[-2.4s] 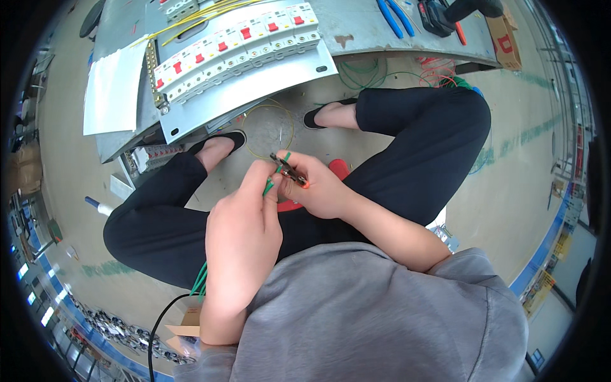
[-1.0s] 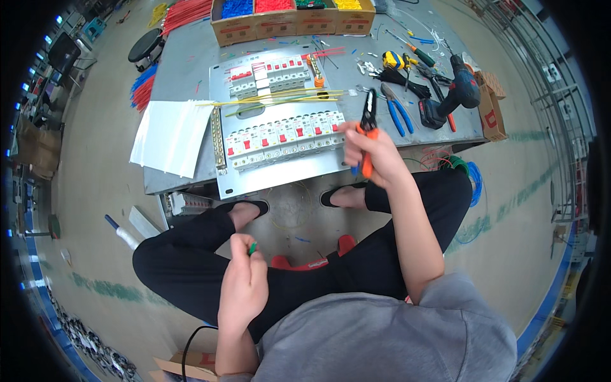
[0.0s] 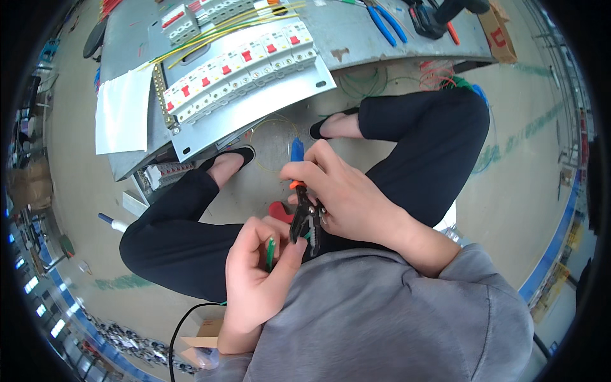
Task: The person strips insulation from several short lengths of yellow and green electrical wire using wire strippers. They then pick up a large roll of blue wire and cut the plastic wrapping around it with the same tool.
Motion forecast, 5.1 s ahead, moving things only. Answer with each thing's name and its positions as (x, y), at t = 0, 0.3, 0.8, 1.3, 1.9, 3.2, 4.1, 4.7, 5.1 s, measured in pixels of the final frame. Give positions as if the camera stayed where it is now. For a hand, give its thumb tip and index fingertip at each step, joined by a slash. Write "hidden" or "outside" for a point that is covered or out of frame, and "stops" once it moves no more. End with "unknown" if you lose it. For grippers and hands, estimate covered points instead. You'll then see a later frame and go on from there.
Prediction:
wire stripper with orange and blue handles: (304, 199) (303, 208) (305, 213) (304, 218) (307, 213) (327, 195) (354, 82) (316, 169) (292, 207)
short green wire: (271, 252) (292, 256) (285, 256) (290, 256) (305, 244) (306, 206) (223, 33) (223, 33) hidden
short green wire: hidden (269, 266) (267, 265) (267, 262) (273, 252) (271, 220) (205, 288) (296, 219) (294, 244)
short green wire: hidden hidden hidden hidden hidden hidden (217, 296) (280, 213) (264, 246)
left hand: (299, 242)/(274, 251) (296, 253)/(297, 245) (299, 251)/(298, 252) (298, 250)/(294, 254) (295, 244)/(294, 245) (291, 215)/(297, 215) (173, 220)/(187, 225) (292, 217)/(286, 218) (288, 248)/(287, 246)
right hand: (310, 199)/(287, 174) (305, 199)/(284, 178) (296, 209)/(288, 182) (302, 208)/(288, 186) (293, 209)/(294, 185) (295, 204)/(305, 207) (332, 76)/(313, 81) (321, 177)/(293, 147) (293, 199)/(273, 179)

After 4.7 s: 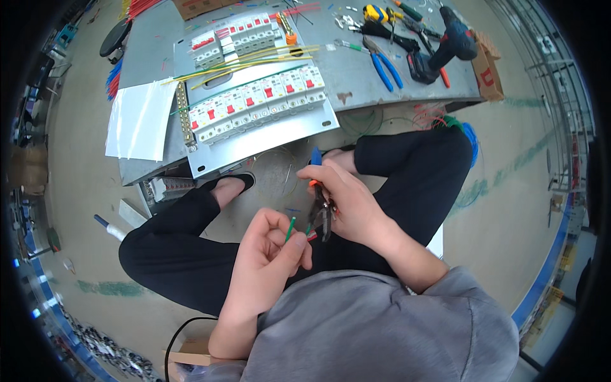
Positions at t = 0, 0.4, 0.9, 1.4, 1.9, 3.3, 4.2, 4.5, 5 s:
wire stripper with orange and blue handles: (320, 196) (299, 226) (299, 230) (307, 226) (309, 220) (354, 48) (313, 209) (309, 215) (310, 222)
short green wire: (308, 230) (283, 268) (282, 272) (289, 257) (307, 237) (226, 84) (203, 99) stops
short green wire: (290, 229) (314, 230) (324, 223) (310, 220) (295, 220) (95, 325) (274, 257) (305, 242) (338, 230)
left hand: (300, 233)/(294, 234) (297, 258)/(294, 257) (298, 256)/(293, 257) (296, 249)/(295, 250) (299, 236)/(304, 239) (75, 308)/(87, 284) (297, 238)/(295, 234) (303, 248)/(300, 239) (301, 256)/(300, 248)
right hand: (323, 204)/(303, 176) (299, 220)/(286, 200) (296, 221)/(286, 203) (287, 215)/(301, 193) (290, 219)/(299, 206) (341, 35)/(336, 49) (309, 220)/(298, 188) (301, 212)/(298, 186) (297, 214)/(297, 189)

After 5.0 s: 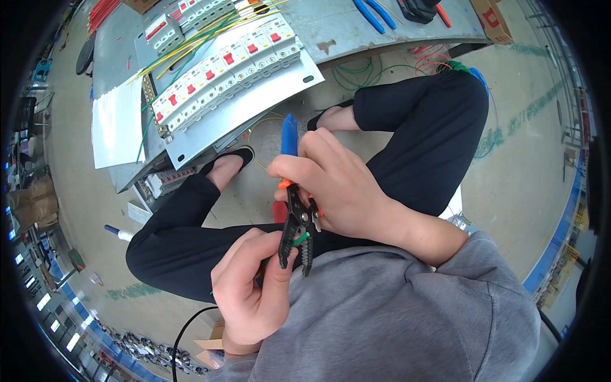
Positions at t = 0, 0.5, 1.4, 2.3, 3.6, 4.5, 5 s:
wire stripper with orange and blue handles: (296, 203) (297, 206) (308, 204) (323, 207) (354, 37) (336, 10) (314, 16)
short green wire: (299, 240) (299, 239) (308, 238) (312, 236) (54, 100) hidden hidden
left hand: (288, 247)/(285, 238) (287, 247)/(287, 236) (294, 247)/(295, 239) (297, 244)/(301, 238) (260, 353)/(257, 324) (157, 72)/(151, 73) (176, 86)/(169, 63)
right hand: (283, 194)/(271, 167) (282, 200)/(274, 174) (280, 200)/(282, 176) (289, 204)/(311, 183) (330, 31)/(323, 46) (342, 13)/(342, 4) (329, 18)/(328, 7)

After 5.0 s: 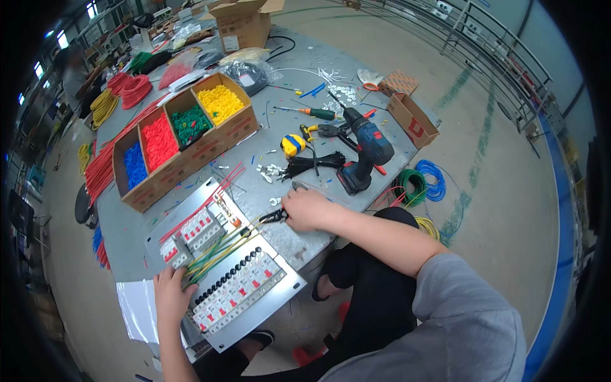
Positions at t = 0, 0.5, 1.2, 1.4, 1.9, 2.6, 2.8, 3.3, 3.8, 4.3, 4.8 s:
wire stripper with orange and blue handles: (281, 215) (263, 227) (296, 223) stops
left hand: (196, 292)/(184, 273) (203, 288)/(193, 279) (257, 289)/(237, 270) (248, 295)/(217, 271) (227, 286)/(209, 266) (263, 285)/(247, 261) (285, 332)/(273, 316) outside outside (278, 381)/(275, 381) outside
right hand: (292, 220)/(289, 206) (274, 236)/(277, 218) (354, 251)/(337, 255) (331, 290)/(330, 287) (529, 303)/(528, 300) (488, 210)/(489, 209) (407, 220)/(406, 214) (352, 294)/(354, 290) (339, 288)/(343, 285) (358, 286)/(355, 283) (318, 214)/(310, 203)

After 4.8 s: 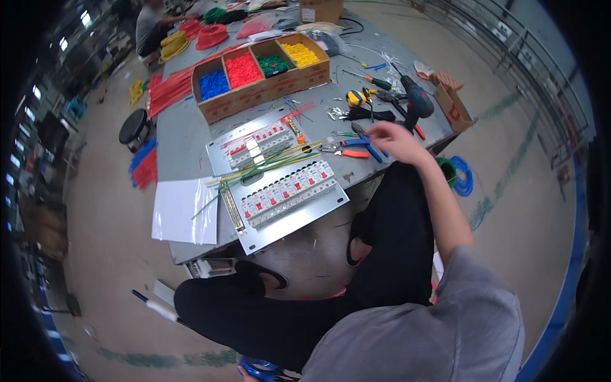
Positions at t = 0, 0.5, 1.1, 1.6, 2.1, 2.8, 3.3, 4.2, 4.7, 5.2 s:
wire stripper with orange and blue handles: (347, 148) (340, 140) (413, 259) (436, 266) (538, 282) (505, 247) (504, 259) (483, 312) (465, 306) (467, 302)
large wrapped roll of blue wire: (265, 369) (210, 381) (303, 326) (401, 303) (495, 351) (487, 360) (459, 345) (423, 330) (417, 312) (416, 309)
left hand: (241, 361)/(252, 352) outside (262, 352)/(255, 332) (344, 316)/(360, 304) (364, 358)/(383, 361) outside (330, 380)/(385, 320) (364, 322)/(381, 297) (386, 310)/(399, 294) (376, 293)/(383, 281)
right hand: (374, 142)/(368, 134) (346, 145)/(347, 135) (414, 237)/(406, 276) (416, 282)/(422, 273) (514, 319)/(500, 256) (495, 260)/(445, 255) (470, 308)/(463, 257) (467, 301)/(471, 284) (424, 304)/(443, 282) (423, 310)/(442, 284)

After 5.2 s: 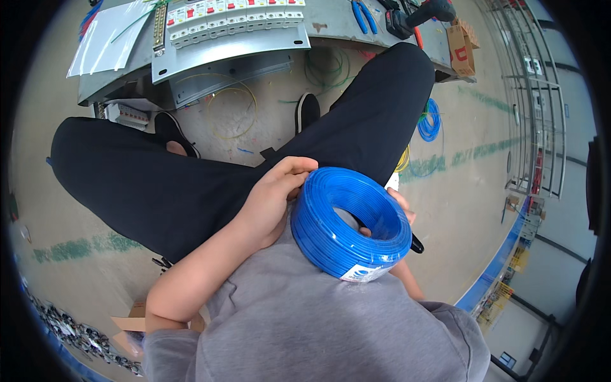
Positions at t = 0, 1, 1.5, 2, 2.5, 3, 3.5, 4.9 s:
wire stripper with orange and blue handles: (416, 244) (401, 210) (435, 195) (441, 153) (435, 148) (424, 169) (448, 197) (416, 190)
large wrapped roll of blue wire: (351, 223) (351, 228) (372, 203) (368, 159) (358, 160) (351, 164) (369, 173) (361, 215)
left hand: (304, 177)/(319, 165) (335, 177)/(334, 169) (340, 159)/(340, 136) (334, 156)/(323, 117) (317, 169)/(314, 125) (292, 119)/(320, 136) (292, 123)/(319, 140) (346, 222)/(335, 212)
right hand: (355, 229)/(389, 206) (395, 216)/(366, 220) (416, 200)/(405, 191) (424, 142)/(419, 150) (410, 140)/(413, 151) (407, 164)/(398, 174) (427, 180)/(424, 187) (395, 186)/(393, 188)

